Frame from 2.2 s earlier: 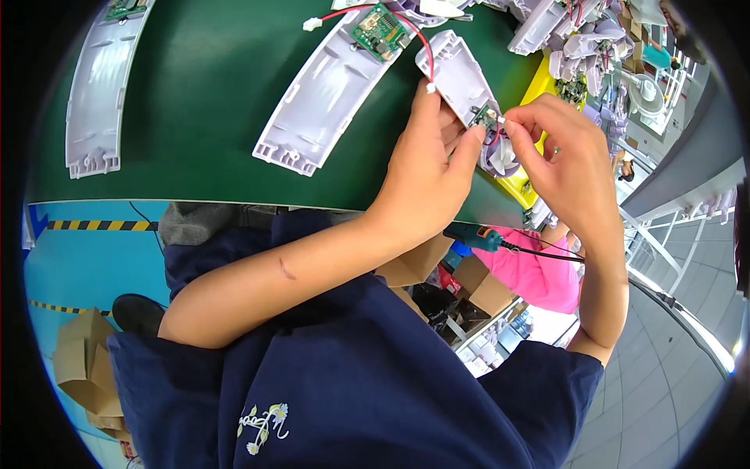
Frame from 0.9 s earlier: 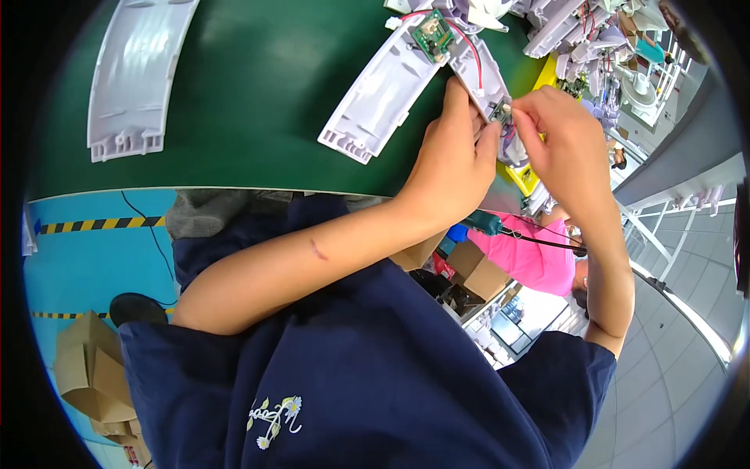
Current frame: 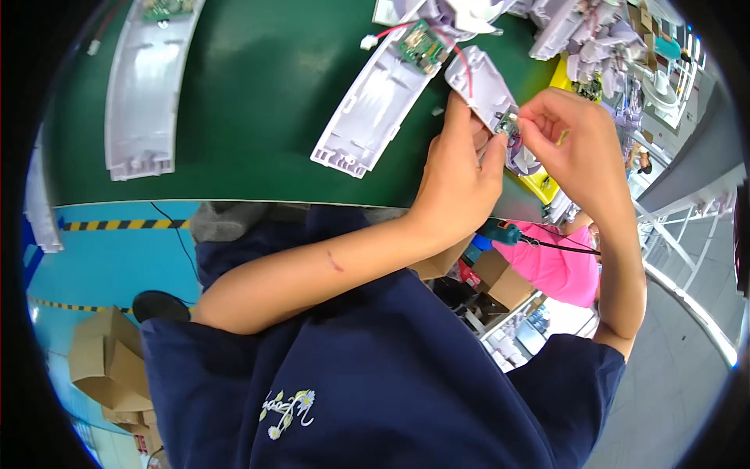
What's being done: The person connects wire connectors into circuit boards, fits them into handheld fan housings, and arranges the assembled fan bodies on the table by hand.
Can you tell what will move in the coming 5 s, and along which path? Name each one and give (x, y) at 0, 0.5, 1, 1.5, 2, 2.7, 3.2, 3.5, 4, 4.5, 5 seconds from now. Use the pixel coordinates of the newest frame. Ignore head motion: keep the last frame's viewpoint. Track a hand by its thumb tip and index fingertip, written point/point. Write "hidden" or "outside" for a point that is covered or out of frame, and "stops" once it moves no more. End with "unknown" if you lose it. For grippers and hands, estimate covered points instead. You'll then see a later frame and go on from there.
lilac handheld fan body with circuit board: (497, 113) (490, 144) (480, 148) stops
lilac handheld fan body with circuit board: (405, 63) (405, 63) (413, 84) (420, 70) (422, 74) (432, 66) stops
left hand: (502, 142)/(482, 86) (409, 203)/(416, 131) (356, 111)/(408, 22) (359, 87)/(428, 1) (365, 90)/(424, 8) (354, 88)/outside (362, 87)/outside (382, 76)/outside (380, 78)/outside (375, 95)/outside (376, 81)/outside
right hand: (528, 126)/(533, 122) (513, 141)/(512, 123) (461, 101)/(469, 81) (475, 88)/(472, 68) (484, 80)/(487, 67) (495, 67)/(496, 59) (502, 66)/(495, 57) (502, 69)/(499, 63) (505, 67)/(500, 60) (491, 66)/(483, 56) (488, 64)/(491, 55)

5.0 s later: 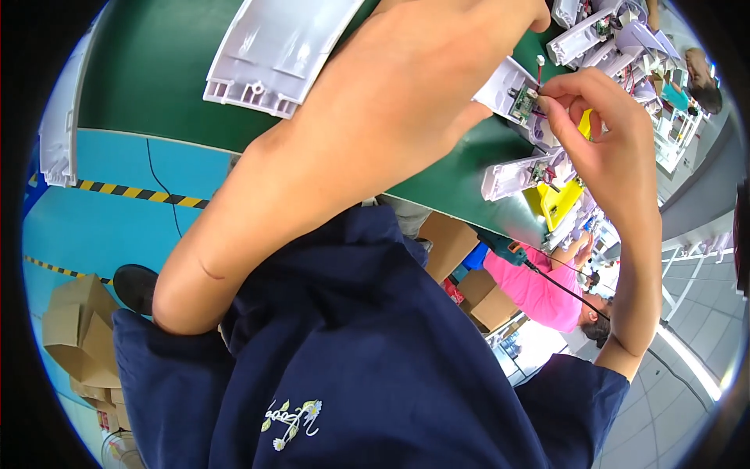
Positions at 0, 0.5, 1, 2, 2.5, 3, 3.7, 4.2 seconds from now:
left hand: (487, 98)/(535, 23) (469, 98)/(512, 33) (465, 93)/(502, 36) (458, 89)/(496, 3) (468, 92)/(508, 11) (465, 92)/(516, 4) (483, 90)/(537, 8) (480, 93)/(537, 5)
right hand: (552, 102)/(555, 96) (548, 100)/(551, 93) (548, 98)/(544, 83) (550, 92)/(542, 83) (552, 105)/(550, 96) (563, 97)/(570, 92) (566, 99)/(567, 84) (556, 97)/(555, 83)

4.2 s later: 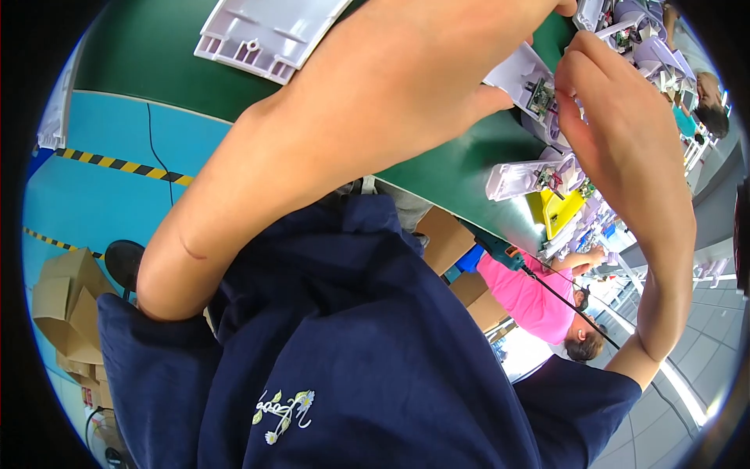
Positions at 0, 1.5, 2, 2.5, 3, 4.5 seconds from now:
lilac handheld fan body with circuit board: (533, 91) (531, 95) (530, 90) (533, 99) (549, 138) (562, 142)
lilac handheld fan body with circuit board: (272, 20) (272, 20) (272, 20) (272, 20) (272, 20) outside
left hand: (496, 85)/(566, 0) (493, 90)/outside (495, 89)/(557, 17) (471, 109)/(527, 69) (481, 165)/(546, 120) outside
right hand: (572, 101)/(573, 86) (562, 97)/(566, 93) (551, 86)/(558, 84) (639, 82)/(630, 48) (516, 178)/(564, 187) outside

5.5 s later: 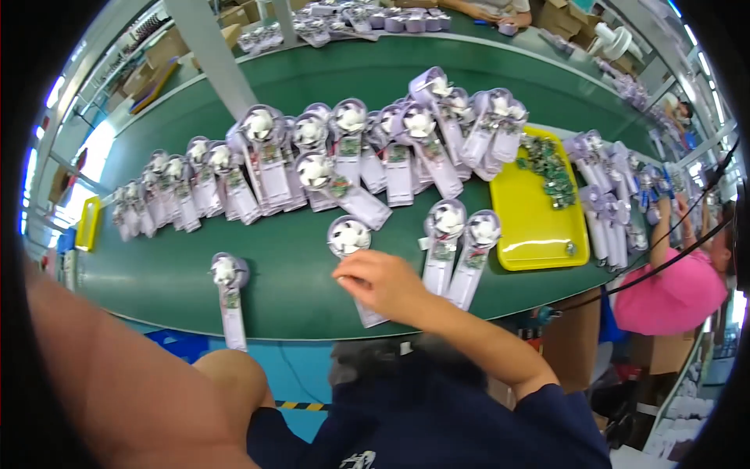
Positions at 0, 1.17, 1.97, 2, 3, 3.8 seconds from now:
lilac handheld fan body with circuit board: (354, 252) (378, 275) (394, 283) (393, 282) (349, 261) (369, 263)
left hand: outside/(123, 425) (375, 291)/(359, 266) (381, 299)/(362, 276) (377, 297)/(359, 273) (318, 283)/(293, 267) (364, 272)/(331, 252)
right hand: (341, 278)/(339, 272) (379, 265)/(366, 253) (398, 285)/(391, 275) (398, 283)/(390, 274) (371, 259)/(362, 252) (374, 256)/(368, 248)

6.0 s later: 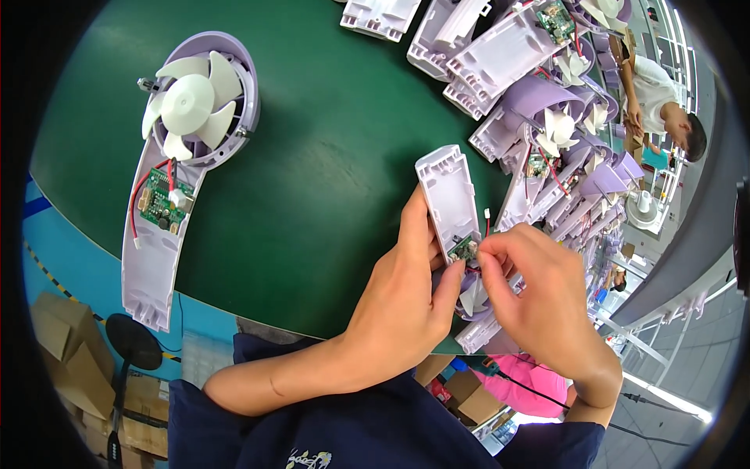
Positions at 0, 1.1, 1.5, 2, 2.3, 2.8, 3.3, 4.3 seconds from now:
lilac handheld fan body with circuit board: (461, 238) (443, 240) (411, 228) (418, 225) (415, 237) (455, 239) (460, 246) (463, 249)
left hand: (456, 266)/(428, 177) (442, 265)/(414, 183) (406, 242)/(379, 165) (400, 224)/(377, 146) (405, 236)/(383, 156) (451, 263)/(431, 178) (455, 270)/(434, 177) (458, 274)/(442, 182)
right hand: (486, 260)/(492, 254) (493, 236)/(492, 212) (445, 223)/(440, 207) (448, 240)/(445, 222) (452, 248)/(448, 235) (490, 249)/(486, 241) (496, 266)/(501, 262) (490, 263)/(503, 266)

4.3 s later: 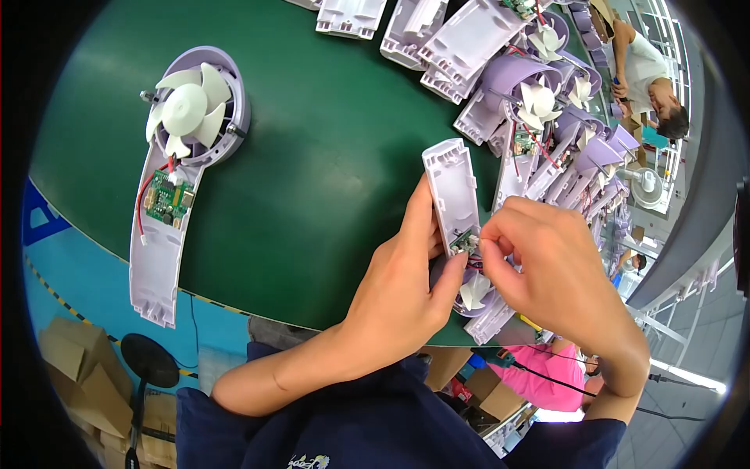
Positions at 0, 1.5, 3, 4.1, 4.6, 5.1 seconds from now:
lilac handheld fan body with circuit board: (462, 233) (458, 232) (462, 268) (472, 268) stops
lilac handheld fan body with circuit board: (523, 144) (523, 144) (523, 144) (484, 103) (424, 169) (417, 205)
left hand: (460, 260)/(433, 169) (455, 251)/(446, 206) (427, 294)/(441, 247) (429, 107)/(440, 75) (334, 199)/(328, 162) (346, 220)/(348, 194)
right hand: (491, 245)/(504, 248) (482, 241)/(488, 240) (462, 289)/(501, 269) (463, 127)/(468, 106) (378, 245)/(375, 223) (370, 255)/(368, 232)

